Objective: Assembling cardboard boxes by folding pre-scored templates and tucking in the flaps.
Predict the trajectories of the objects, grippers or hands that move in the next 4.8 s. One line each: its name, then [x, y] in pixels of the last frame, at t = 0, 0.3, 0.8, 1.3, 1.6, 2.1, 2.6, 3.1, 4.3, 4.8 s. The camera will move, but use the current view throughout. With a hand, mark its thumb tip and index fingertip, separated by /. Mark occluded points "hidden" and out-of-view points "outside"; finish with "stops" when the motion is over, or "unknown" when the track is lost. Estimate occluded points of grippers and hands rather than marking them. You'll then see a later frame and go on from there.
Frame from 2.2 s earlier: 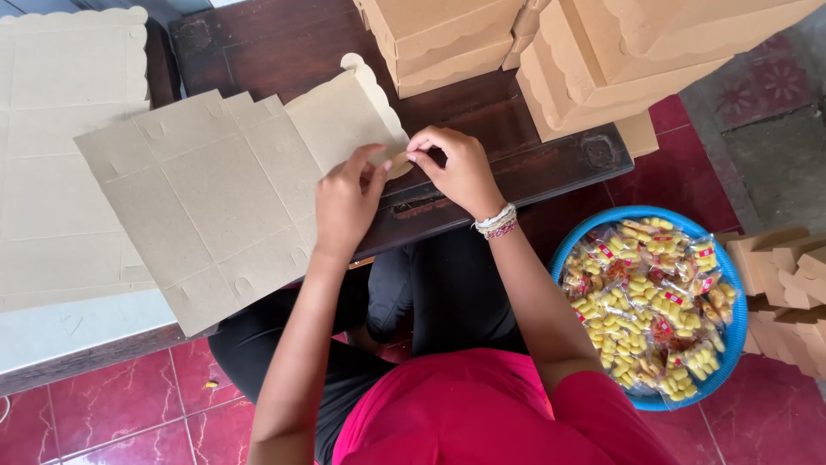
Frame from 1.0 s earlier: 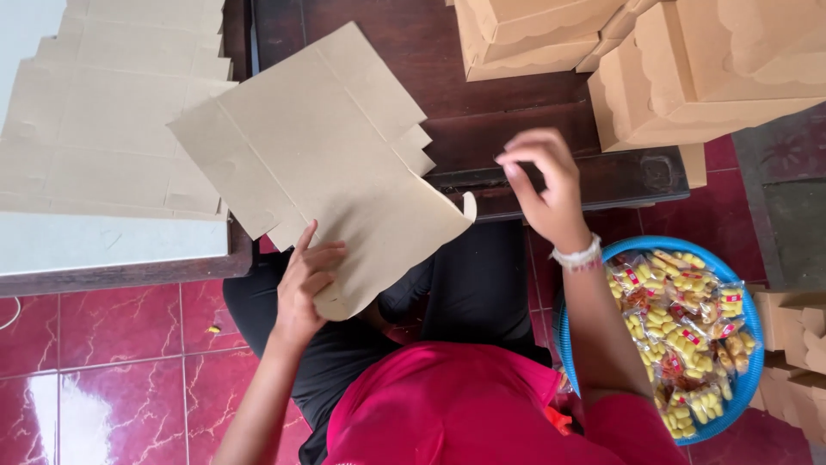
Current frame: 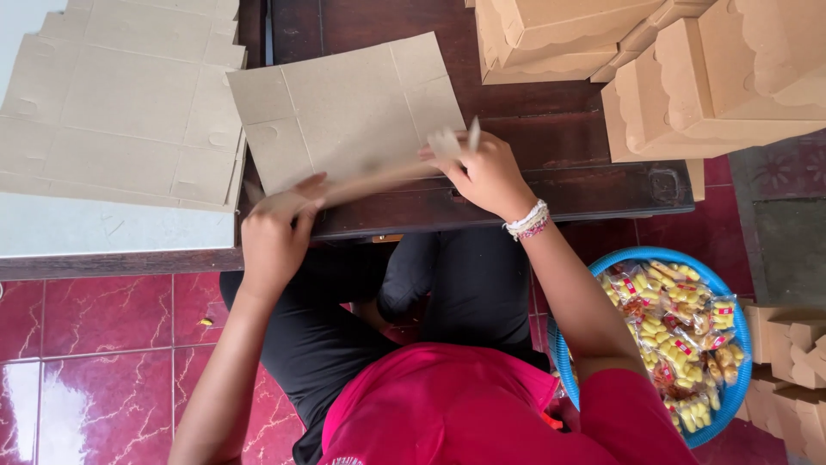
scalloped cardboard box template: [355, 145] [343, 101] [342, 100] [338, 102] [335, 94] [334, 96] stops
left hand: [328, 197]/[319, 198] [318, 171]/[288, 159] [315, 163]/[288, 165] [324, 164]/[285, 151] [321, 156]/[288, 148] stops
right hand: [434, 158]/[432, 151] [426, 146]/[435, 134] [399, 103]/[400, 79] [393, 103]/[429, 72] [386, 102]/[425, 73] [390, 118]/[421, 89] [401, 153]/[417, 110] [400, 161]/[390, 61] [349, 177]/[332, 75] [332, 186]/[309, 82]

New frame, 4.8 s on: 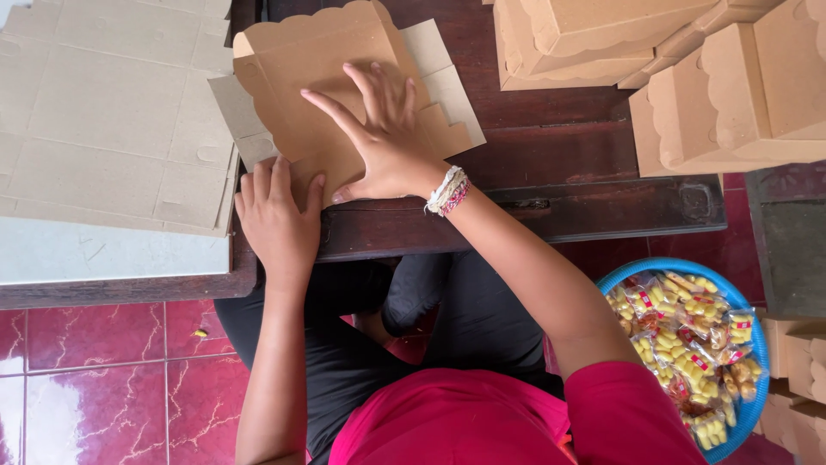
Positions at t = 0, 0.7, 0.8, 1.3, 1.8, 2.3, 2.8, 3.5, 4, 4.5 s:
right hand: [334, 203]/[309, 93] [330, 206]/[292, 123] [328, 200]/[291, 122] [321, 197]/[292, 139] [353, 197]/[316, 132] [397, 194]/[357, 66] [416, 192]/[380, 74] [423, 187]/[394, 54] [410, 194]/[389, 53] [390, 200]/[367, 67]

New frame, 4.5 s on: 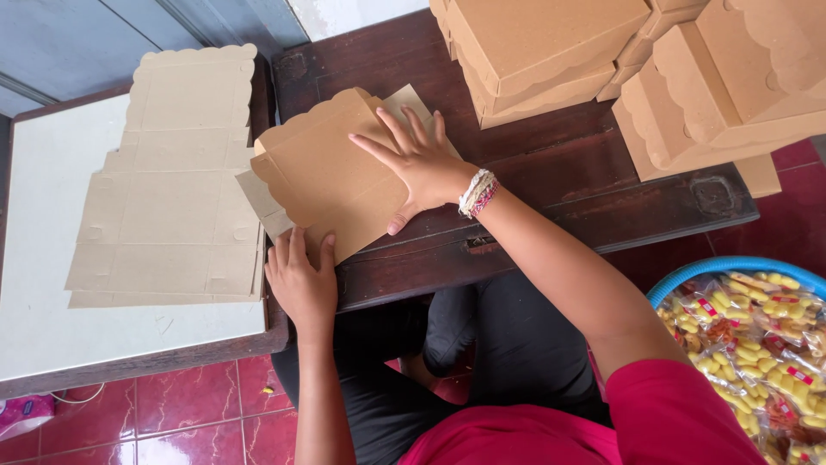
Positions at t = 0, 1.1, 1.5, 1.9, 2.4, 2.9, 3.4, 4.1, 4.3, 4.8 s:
scalloped cardboard box template: [342, 181] [344, 178] [345, 176] [345, 175] [330, 172] [263, 133] [288, 136] [280, 204] [286, 203] [294, 195]
left hand: [334, 236]/[302, 229] [335, 234]/[302, 228] [333, 235]/[303, 226] [325, 236]/[302, 226] [301, 242]/[302, 239] [212, 208]/[223, 229] [225, 185]/[164, 196] [325, 235]/[323, 225] [306, 242]/[325, 230] [326, 248]/[302, 219]
right hand: [391, 246]/[354, 138] [360, 264]/[321, 178] [352, 264]/[315, 184] [339, 265]/[302, 192] [373, 200]/[356, 99] [369, 131]/[371, 98] [365, 141]/[349, 144] [356, 213]/[342, 215] [353, 219]/[338, 221] [362, 222]/[337, 219]

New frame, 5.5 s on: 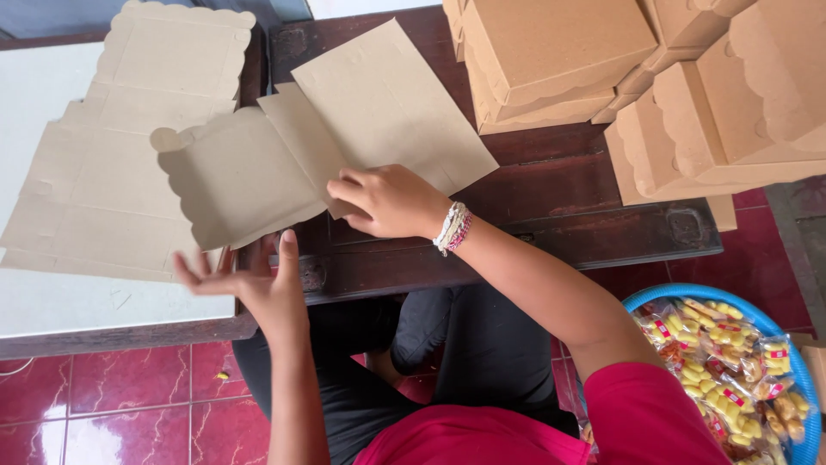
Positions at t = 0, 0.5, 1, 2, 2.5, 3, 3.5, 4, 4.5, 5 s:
left hand: [293, 230]/[182, 257] [334, 211]/[329, 191] [333, 206]/[331, 202] [344, 210]/[319, 216] [343, 210]/[320, 217] [338, 208]/[319, 220] [335, 207]/[318, 217] [336, 207]/[318, 176] [336, 207]/[330, 181] [334, 205]/[331, 184]
right hand: [349, 214]/[329, 196] [351, 208]/[338, 190] [365, 212]/[349, 184] [369, 186]/[371, 188] [366, 181]/[369, 185] [356, 173]/[353, 167] [357, 171]/[354, 157] [356, 171]/[354, 152] [357, 168]/[360, 150] [356, 171]/[360, 163]

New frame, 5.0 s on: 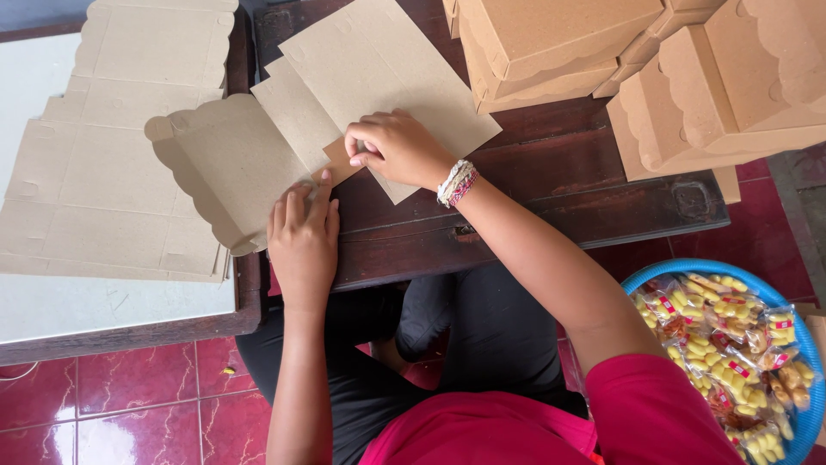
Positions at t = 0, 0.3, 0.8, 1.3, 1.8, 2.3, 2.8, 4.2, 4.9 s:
left hand: [333, 200]/[328, 178] [333, 198]/[327, 179] [332, 198]/[326, 180] [333, 197]/[326, 180] [333, 196]/[325, 181] [332, 196]/[329, 174] [333, 196]/[317, 177] [334, 203]/[310, 188] [336, 200]/[315, 190]
right hand: [353, 163]/[357, 155] [353, 162]/[357, 156] [353, 161]/[357, 158] [352, 170]/[355, 159] [351, 174]/[343, 132] [351, 177]/[335, 115] [334, 184]/[321, 115] [316, 188]/[274, 158] [324, 184]/[301, 112]

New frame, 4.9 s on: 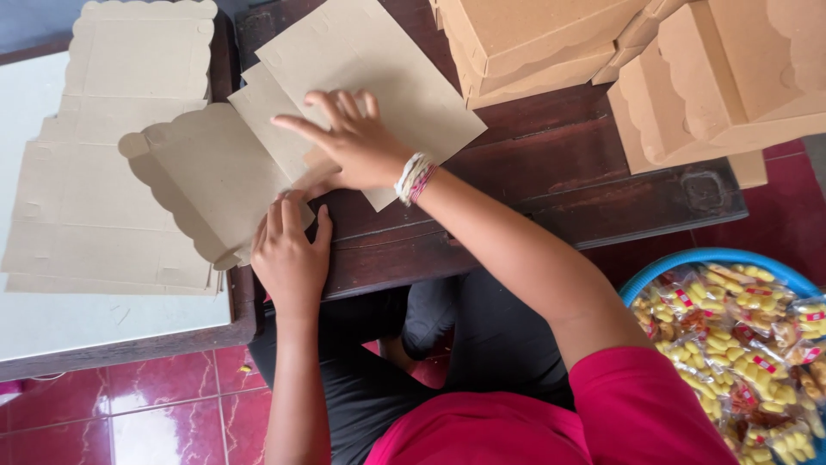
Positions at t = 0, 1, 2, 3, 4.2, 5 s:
scalloped cardboard box template: [292, 133] [295, 134] [287, 228] [247, 155] [251, 159] [245, 164]
left hand: [321, 206]/[299, 198] [310, 192]/[281, 168] [144, 261]/[206, 251] [113, 350]/[149, 233] [346, 218]/[327, 184] [345, 236]/[323, 180]
right hand: [313, 188]/[283, 117] [338, 92]/[346, 61] [365, 81]/[356, 78] [357, 94]/[328, 81] [336, 114]/[361, 123] [339, 158]/[337, 158]

